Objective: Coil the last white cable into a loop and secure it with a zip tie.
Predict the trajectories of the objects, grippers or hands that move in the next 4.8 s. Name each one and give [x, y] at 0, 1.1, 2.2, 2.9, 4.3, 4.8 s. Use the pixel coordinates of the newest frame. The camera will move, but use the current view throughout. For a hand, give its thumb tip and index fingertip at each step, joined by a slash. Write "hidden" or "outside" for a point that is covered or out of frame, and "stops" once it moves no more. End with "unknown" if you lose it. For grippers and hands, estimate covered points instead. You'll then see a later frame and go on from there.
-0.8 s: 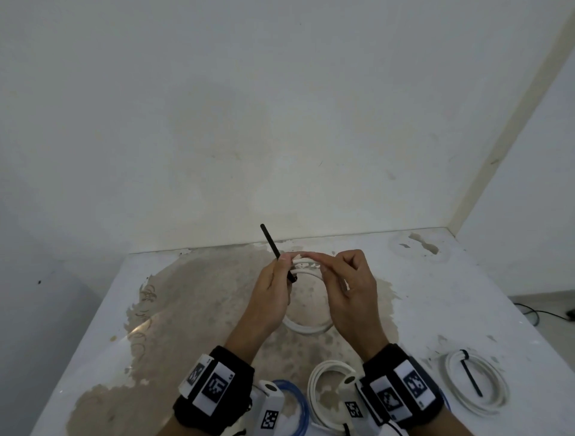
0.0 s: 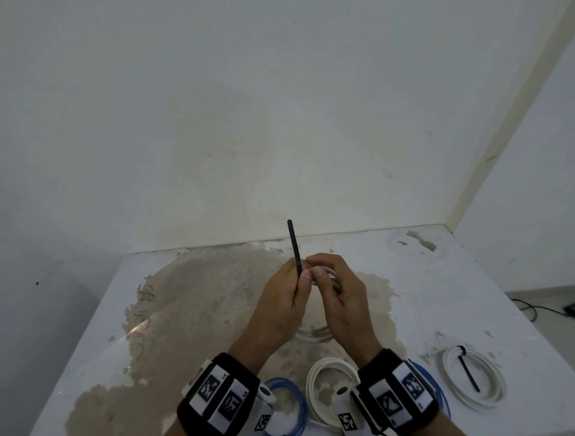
coiled white cable: [313, 305] [306, 306] [321, 328] [316, 338] [310, 328] [313, 330]
black zip tie: [296, 249] [280, 246] [295, 271] [295, 281] [300, 274] [308, 290]
left hand: [308, 268]/[323, 263] [296, 265]/[309, 265] [311, 287]/[324, 285] [312, 295]/[322, 291] [305, 282]/[314, 295] [308, 294]/[315, 314]
right hand: [319, 266]/[308, 261] [312, 284]/[314, 266] [320, 284]/[296, 281] [314, 288]/[308, 285] [320, 282]/[310, 282] [325, 285]/[314, 286]

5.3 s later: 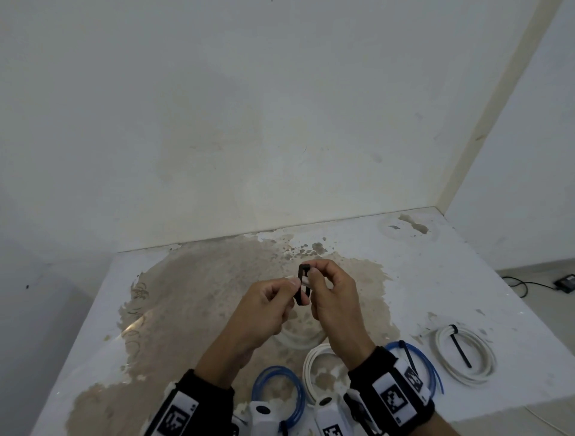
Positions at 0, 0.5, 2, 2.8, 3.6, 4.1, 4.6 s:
coiled white cable: [301, 316] [300, 316] [298, 318] [297, 319] [310, 330] [308, 329] [310, 334]
black zip tie: [302, 282] [301, 284] [295, 283] [296, 292] [319, 273] [315, 273] [314, 275]
left hand: [296, 278]/[306, 304] [295, 277]/[303, 307] [289, 264]/[299, 275] [298, 267]/[305, 276] [313, 275]/[319, 291] [311, 276]/[312, 295] [313, 281]/[304, 298]
right hand: [314, 268]/[303, 269] [310, 268]/[300, 267] [301, 271]/[295, 274] [304, 265]/[302, 273] [318, 252]/[322, 262] [317, 257]/[316, 269] [313, 267]/[314, 275]

